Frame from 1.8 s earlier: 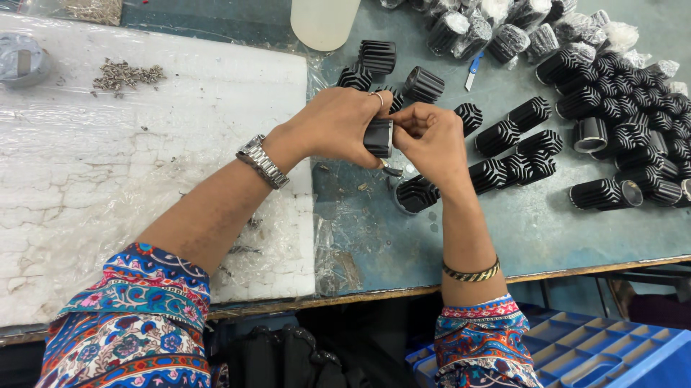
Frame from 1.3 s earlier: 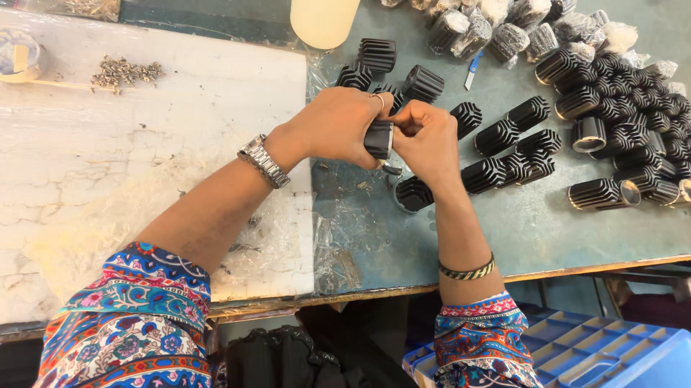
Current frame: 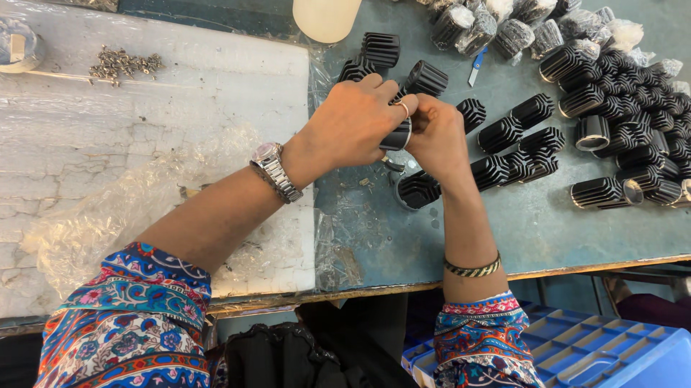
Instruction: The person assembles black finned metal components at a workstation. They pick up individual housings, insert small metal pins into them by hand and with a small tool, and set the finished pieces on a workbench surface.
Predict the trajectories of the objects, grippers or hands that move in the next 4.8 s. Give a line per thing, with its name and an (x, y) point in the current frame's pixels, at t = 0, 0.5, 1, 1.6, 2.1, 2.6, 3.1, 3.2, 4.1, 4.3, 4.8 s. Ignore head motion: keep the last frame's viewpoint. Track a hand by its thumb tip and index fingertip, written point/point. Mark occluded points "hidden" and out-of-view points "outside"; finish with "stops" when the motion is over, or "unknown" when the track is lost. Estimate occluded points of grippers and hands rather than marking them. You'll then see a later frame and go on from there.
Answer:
black finned housing with silver rim: (396, 133) (394, 128) (380, 117) (390, 126) (390, 131) (384, 122) (381, 114) (383, 116) (383, 116) (376, 111) (371, 112)
left hand: (382, 135)/(406, 103) (385, 132)/(406, 99) (374, 133)/(385, 99) (375, 130)/(394, 101) (375, 129)/(406, 102) (374, 125)/(392, 96) (378, 131)/(381, 90) (377, 128)/(383, 91) (370, 137)/(380, 93) (369, 139)/(375, 93) (364, 142)/(370, 99)
right hand: (390, 127)/(397, 118) (390, 124)/(396, 110) (397, 125)/(393, 111) (388, 127)/(386, 108) (378, 128)/(385, 113) (389, 127)/(383, 103) (388, 121)/(389, 108) (388, 119)/(388, 106) (387, 122)/(386, 104) (392, 123)/(385, 107) (417, 115)/(399, 106)

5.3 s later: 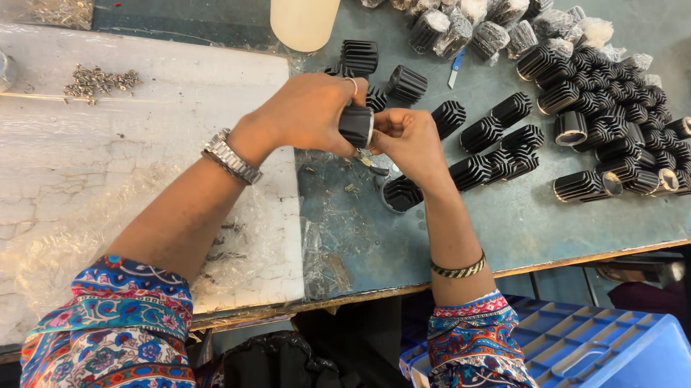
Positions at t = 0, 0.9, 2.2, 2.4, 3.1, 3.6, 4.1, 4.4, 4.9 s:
black finned housing with silver rim: (356, 126) (364, 147) (357, 128) (346, 110) (360, 112) (359, 108) (351, 115) (353, 121) (358, 124)
blue-handled knife: (456, 68) (456, 68) (456, 68) (456, 68) (456, 68) (452, 87) (434, 101) (413, 117) (427, 140)
left hand: (349, 152)/(350, 110) (347, 162)/(358, 125) (350, 158)/(355, 112) (344, 139)/(348, 89) (356, 133)/(357, 89) (353, 127)/(363, 86) (345, 143)/(366, 106) (356, 161)/(360, 109) (364, 165)/(370, 121)
right hand: (365, 132)/(363, 126) (366, 154)/(365, 135) (385, 136)/(376, 131) (391, 135)/(384, 123) (482, 74)/(471, 62) (470, 92)/(476, 85) (454, 108)/(446, 117) (411, 122)/(415, 127) (398, 132)/(408, 130)

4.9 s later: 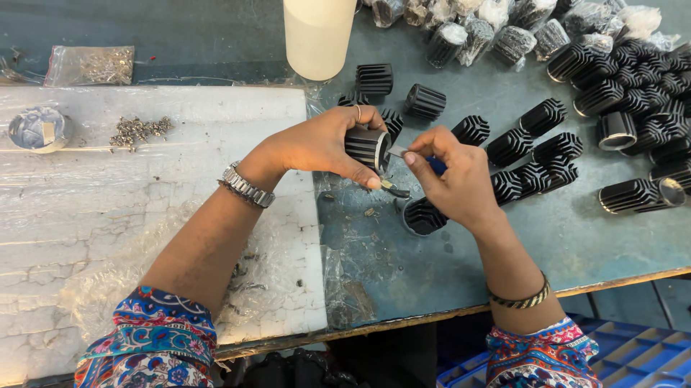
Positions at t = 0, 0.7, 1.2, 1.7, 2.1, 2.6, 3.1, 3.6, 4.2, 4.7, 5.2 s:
black finned housing with silver rim: (367, 149) (363, 148) (366, 147) (368, 148) (370, 147) (372, 146) (371, 145) (366, 142) (370, 136) (373, 147) (384, 158)
blue-handled knife: (425, 161) (416, 163) (420, 166) (422, 171) (424, 172) (420, 171) (419, 170) (432, 163) (463, 103) stops
left hand: (375, 188)/(380, 144) (374, 184)/(367, 147) (378, 183)/(374, 142) (380, 186)/(375, 139) (381, 186)/(376, 136) (382, 186)/(380, 133) (382, 186)/(381, 132) (375, 184)/(385, 130) (383, 175)/(384, 118) (388, 183)/(387, 127) (391, 193)/(395, 138)
right hand: (409, 152)/(419, 148) (400, 160)/(411, 157) (402, 164)/(411, 161) (401, 167)/(410, 164) (401, 169)/(411, 166) (401, 170)/(409, 169) (400, 170)/(404, 170) (418, 161)/(409, 156) (472, 109)/(486, 75) (391, 164)/(410, 139) (398, 156)/(408, 137)

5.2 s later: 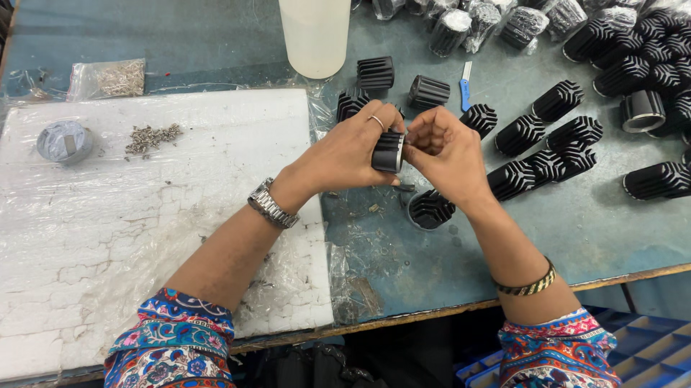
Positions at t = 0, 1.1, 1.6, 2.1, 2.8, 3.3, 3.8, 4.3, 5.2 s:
black finned housing with silver rim: (388, 152) (385, 148) (383, 148) (381, 148) (385, 148) (360, 131) (350, 130) (345, 102) (476, 65)
clear plastic sheet with scraps: (244, 269) (244, 269) (244, 269) (244, 269) (244, 269) (244, 269) (244, 269) (244, 269) (274, 190)
left hand: (395, 187)/(396, 132) (385, 183)/(401, 135) (383, 182)/(404, 133) (384, 181)/(396, 127) (377, 180)/(402, 130) (343, 128)/(378, 98) (338, 100)/(368, 110) (329, 81)/(364, 76) (487, 64)/(473, 69)
right hand: (402, 149)/(411, 130) (411, 154)/(405, 136) (409, 156)/(405, 139) (416, 149)/(404, 139) (420, 150)/(408, 141) (404, 165)/(393, 152) (402, 170)/(387, 154) (403, 167)/(384, 142) (396, 172)/(385, 166)

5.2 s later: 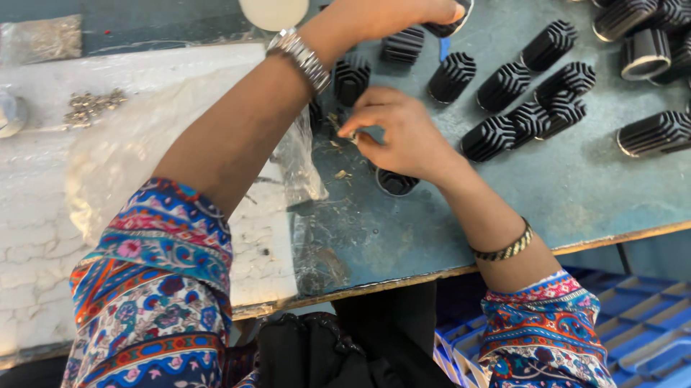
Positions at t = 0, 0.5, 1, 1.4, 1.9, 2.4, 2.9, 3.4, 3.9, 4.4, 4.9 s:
black finned housing with silver rim: (448, 16) (443, 22) (437, 29) (431, 35) stops
black finned housing: (397, 178) (397, 178) (397, 178) (397, 178) (397, 178) (397, 178) (397, 178) (397, 178) (397, 178) (389, 167) (385, 164)
black finned housing: (402, 45) (402, 45) (402, 45) (402, 45) (402, 45) (402, 45) (402, 45) (402, 45) (402, 45) (385, 56) (422, 66)
clear plastic sheet with scraps: (216, 162) (241, 199) (264, 233) (285, 250) (269, 246) (216, 250) stops
right hand: (358, 137)/(345, 131) (353, 137)/(349, 131) (339, 146)/(332, 130) (341, 132)/(332, 111) (363, 125)/(346, 101) (352, 127)/(340, 91) (352, 118)/(347, 87) (358, 110)/(347, 65) (384, 78)/(398, 11) (381, 80)/(380, 32) (444, 44)/(401, 24)

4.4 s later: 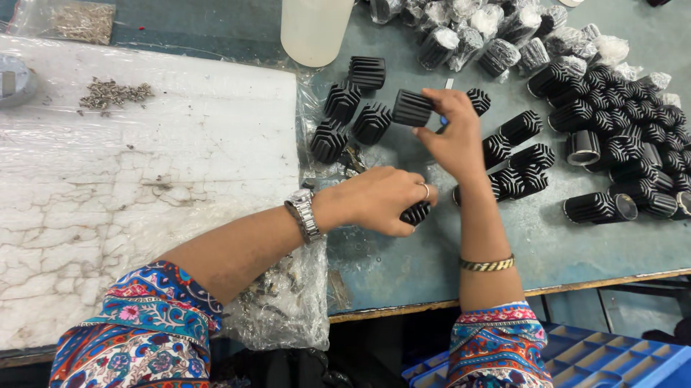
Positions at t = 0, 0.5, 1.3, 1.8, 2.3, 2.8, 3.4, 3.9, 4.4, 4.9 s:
black finned housing: (413, 211) (413, 208) (422, 176) (421, 173) (418, 133) (397, 137) (397, 141) (397, 135) (402, 135) (387, 135)
black finned housing: (412, 109) (459, 129) (453, 182) (405, 212) stops
left hand: (406, 228)/(426, 203) (413, 224)/(425, 194) (418, 153)/(433, 151) (420, 151)/(433, 151) (414, 154)/(420, 119) (391, 158)/(417, 113) (390, 164)/(410, 126) (392, 163)/(413, 117) (395, 146)/(416, 114) (376, 133)/(403, 109)
right hand: (417, 131)/(427, 91) (493, 120)/(457, 93) (441, 215)/(429, 178) (421, 233)/(407, 190) (447, 138)/(420, 126) (417, 142)/(417, 126) (436, 137)/(438, 122) (476, 117)/(446, 118) (407, 165)/(412, 153) (416, 164)/(431, 158)

